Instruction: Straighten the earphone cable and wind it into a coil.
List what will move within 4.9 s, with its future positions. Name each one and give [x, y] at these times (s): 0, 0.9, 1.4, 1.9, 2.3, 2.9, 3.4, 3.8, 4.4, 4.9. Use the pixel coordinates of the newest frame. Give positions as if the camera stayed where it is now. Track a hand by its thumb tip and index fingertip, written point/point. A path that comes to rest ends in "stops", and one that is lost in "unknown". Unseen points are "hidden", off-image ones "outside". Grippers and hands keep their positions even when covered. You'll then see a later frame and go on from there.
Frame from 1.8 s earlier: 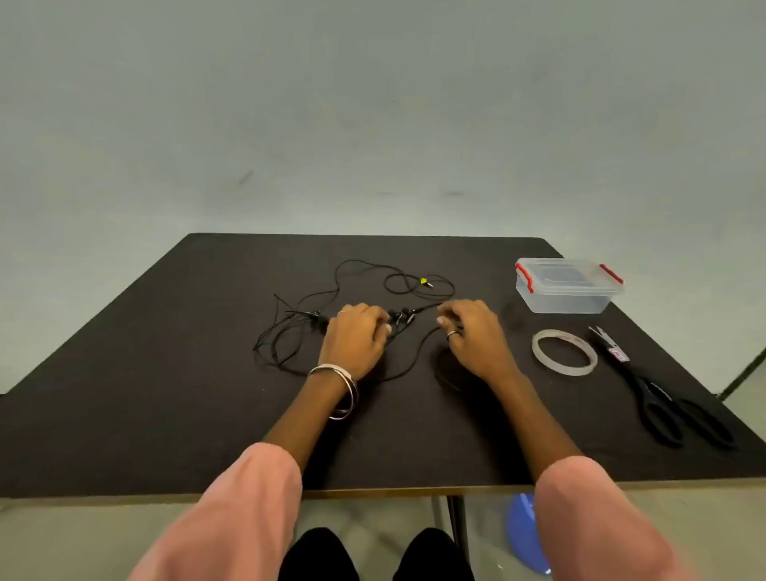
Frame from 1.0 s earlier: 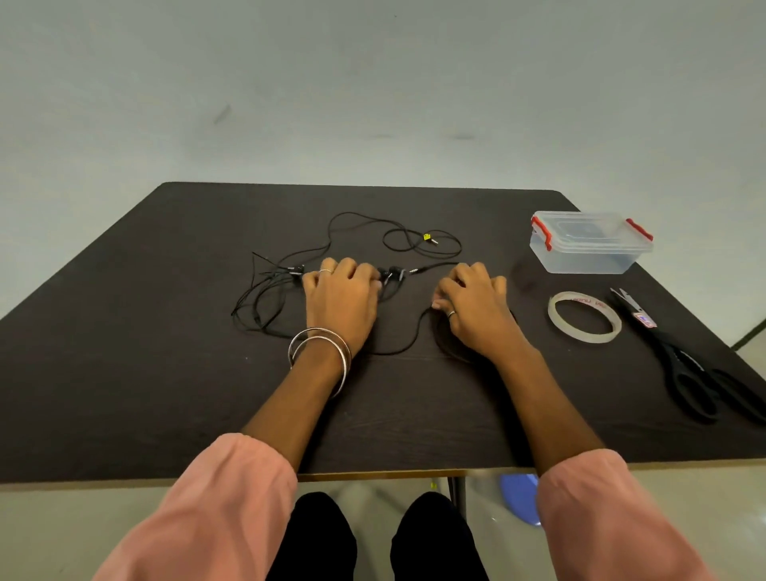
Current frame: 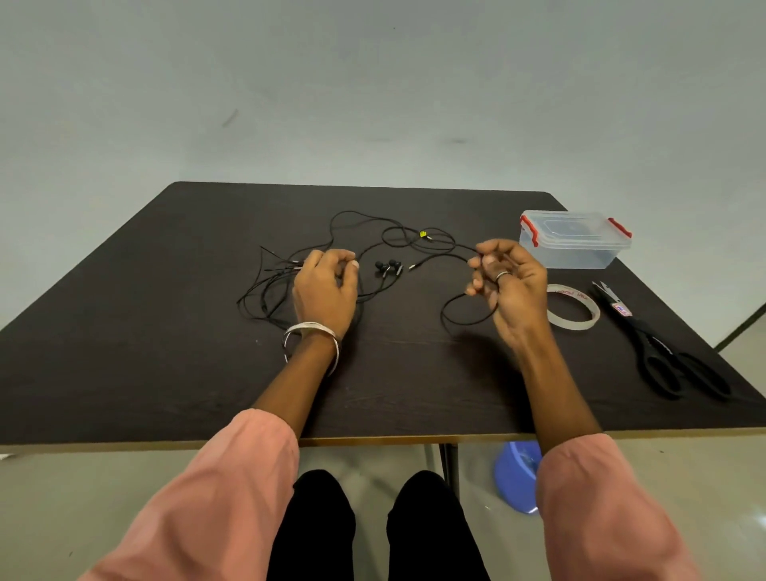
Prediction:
black wired earphones: [389, 273] [387, 281] [366, 296] [415, 276] [415, 275] [417, 176] [439, 269] [445, 282] [410, 262] [451, 282]
left hand: [351, 260]/[353, 259] [366, 208]/[374, 226] [266, 110]/[281, 141] [344, 209]/[318, 206] [385, 201]/[393, 225] [280, 162]/[299, 172] [366, 194]/[375, 214] [378, 239]/[382, 260] [381, 245]/[383, 265] [353, 253]/[353, 267]
right hand: [485, 259]/[475, 252] [473, 211]/[474, 210] [477, 210]/[483, 198] [450, 174]/[451, 178] [425, 202]/[433, 179] [544, 184]/[522, 189] [436, 258]/[447, 213] [469, 202]/[453, 211] [386, 280]/[391, 225] [558, 203]/[542, 196]

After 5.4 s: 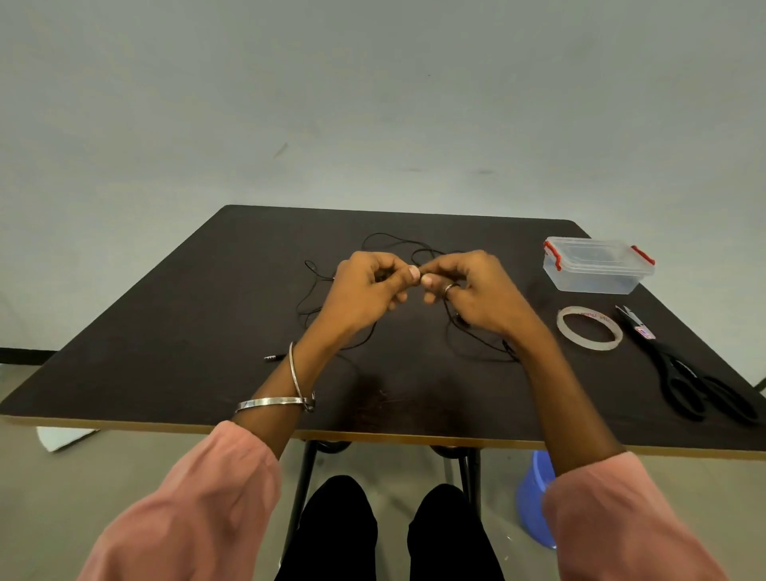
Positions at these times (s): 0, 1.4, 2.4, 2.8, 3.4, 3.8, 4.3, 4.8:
black wired earphones: [448, 305] [455, 311] [406, 300] [452, 299] [444, 301] [394, 299] [412, 289] [435, 293]
left hand: [416, 268]/[417, 281] [411, 268]/[433, 265] [393, 269]/[382, 245] [426, 292]/[428, 263] [426, 287]/[440, 266] [379, 250]/[378, 235] [405, 275]/[400, 250] [433, 307]/[446, 280]
right hand: [421, 278]/[412, 271] [436, 254]/[428, 247] [409, 309]/[403, 308] [435, 268]/[440, 268] [441, 258]/[436, 253] [405, 309]/[391, 296] [428, 274]/[421, 269] [449, 253]/[448, 249]

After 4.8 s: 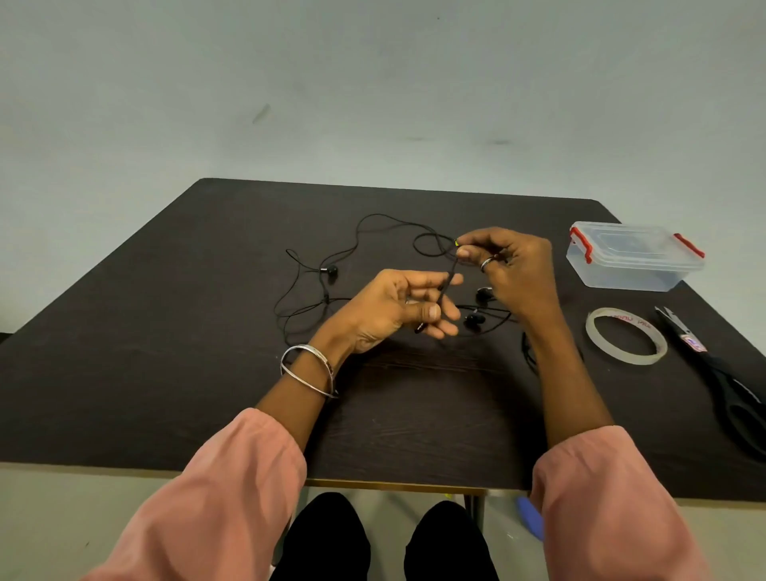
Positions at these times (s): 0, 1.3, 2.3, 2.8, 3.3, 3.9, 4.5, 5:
black wired earphones: [443, 294] [432, 281] [385, 293] [385, 297] [427, 283] [420, 267] [372, 276] [404, 279]
left hand: [440, 312]/[457, 278] [424, 290]/[431, 256] [368, 243]/[372, 225] [373, 249]/[380, 243] [416, 278]/[432, 271] [393, 242]/[424, 241] [346, 233]/[357, 220] [393, 259]/[413, 249]
right hand: [462, 245]/[460, 239] [461, 237]/[450, 229] [395, 314]/[397, 313] [404, 323]/[394, 324] [447, 250]/[441, 251] [443, 252]/[438, 253] [404, 309]/[387, 297] [427, 266]/[415, 254]

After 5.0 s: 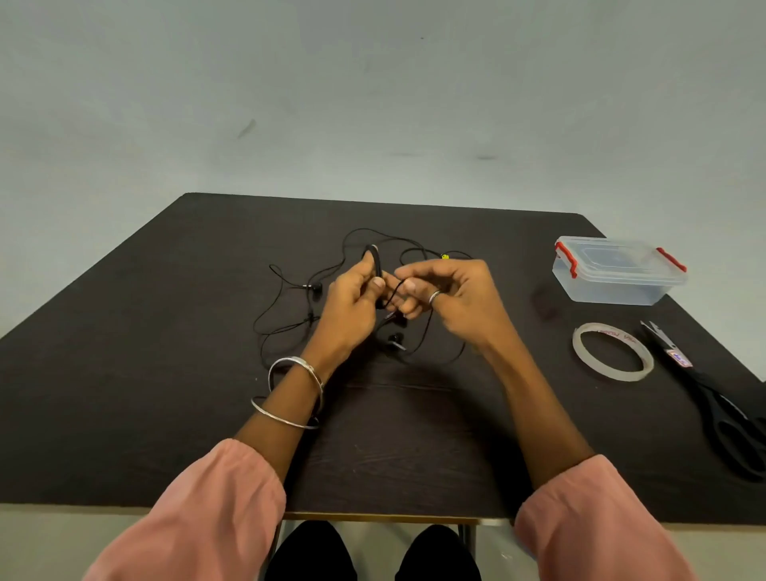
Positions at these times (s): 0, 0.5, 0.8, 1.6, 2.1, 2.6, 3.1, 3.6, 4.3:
black wired earphones: [388, 297] [414, 288] [416, 300] [355, 295] [397, 300] [416, 307] stops
left hand: [377, 277]/[397, 267] [408, 289]/[431, 280] [399, 280]/[423, 288] [354, 268]/[366, 253] [391, 299]/[415, 293] [412, 312]/[437, 311] [405, 296]/[419, 305] [398, 291]/[412, 297] [397, 290]/[403, 282]
right hand: [411, 284]/[399, 272] [435, 271]/[430, 254] [435, 271]/[430, 262] [383, 333]/[379, 330] [408, 295]/[408, 294] [427, 271]/[425, 262] [438, 274]/[443, 260] [417, 300]/[411, 256] [424, 315]/[419, 305]

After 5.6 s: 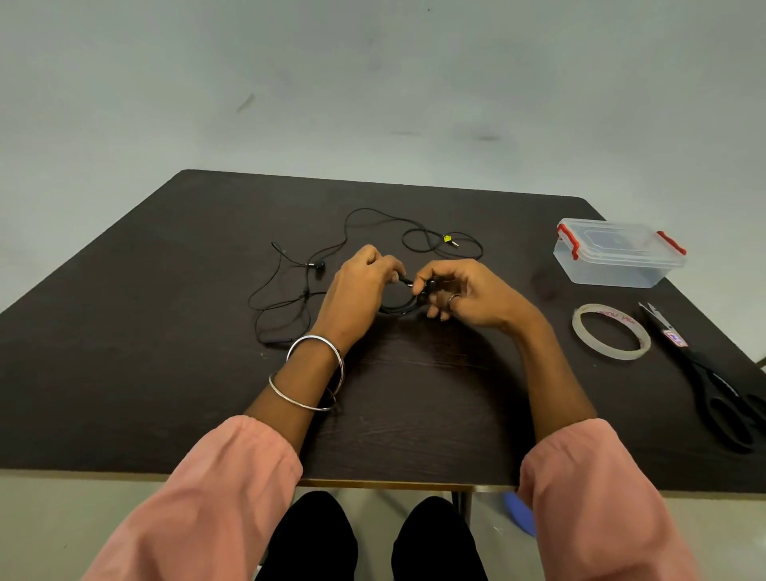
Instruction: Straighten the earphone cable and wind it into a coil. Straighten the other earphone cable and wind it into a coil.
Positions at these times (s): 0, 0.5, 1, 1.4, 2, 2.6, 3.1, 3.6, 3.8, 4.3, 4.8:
black wired earphones: [407, 297] [405, 291] [402, 293] [408, 291] [469, 316] [473, 319] [455, 326] stops
black wired earphones with yellow plug: [345, 238] [345, 238] [345, 238] [345, 238] [345, 238] [345, 238] [345, 238] [345, 238] [345, 238] [309, 265] [310, 270]
left hand: [387, 275]/[398, 268] [391, 268]/[404, 265] [386, 261]/[399, 259] [392, 264]/[402, 260] [450, 297]/[456, 297] [452, 291]/[454, 293] [452, 287]/[453, 285] [316, 236]/[328, 228] [263, 260]/[273, 254] [272, 296]/[254, 288] [255, 286]/[245, 281]
right hand: [438, 297]/[417, 294] [423, 289]/[423, 272] [441, 286]/[423, 277] [425, 284]/[415, 265] [495, 315]/[481, 306] [518, 323]/[477, 307] [519, 317]/[480, 268] [485, 271]/[468, 260] [350, 309]/[359, 276] [304, 358]/[299, 353] [311, 311]/[297, 302]

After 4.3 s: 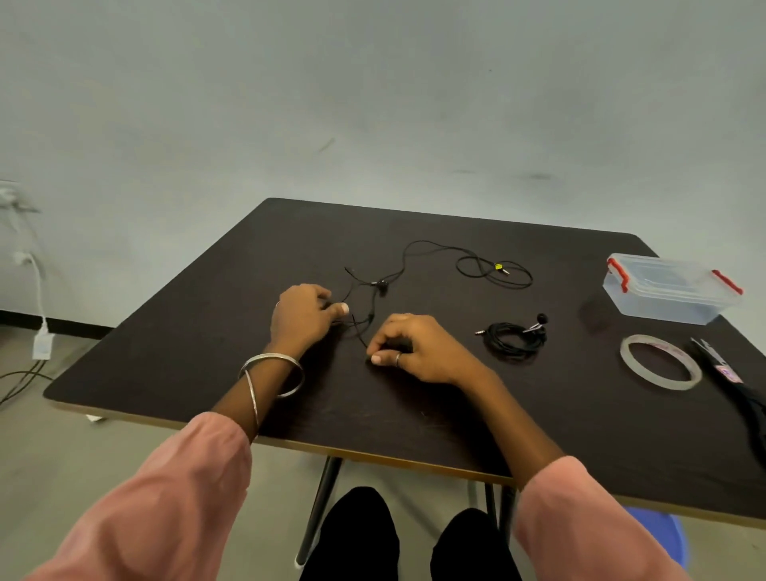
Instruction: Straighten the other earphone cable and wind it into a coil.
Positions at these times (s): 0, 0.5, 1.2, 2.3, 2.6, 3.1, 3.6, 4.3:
black wired earphones with yellow plug: [385, 280] [383, 285] [405, 254] [410, 251] [413, 241] [409, 235] [405, 245] [399, 272]
left hand: [347, 306]/[331, 298] [334, 296]/[326, 292] [390, 201]/[397, 203] [334, 120]/[331, 134] [321, 120]/[319, 134] [328, 116]/[329, 127] [374, 144]/[371, 152] [374, 180]/[373, 187]
right hand: [374, 359]/[369, 354] [377, 321]/[366, 313] [409, 215]/[404, 198] [410, 253]/[403, 238] [413, 249]/[405, 241] [418, 262]/[410, 266] [383, 179]/[399, 153] [395, 214]/[403, 200]

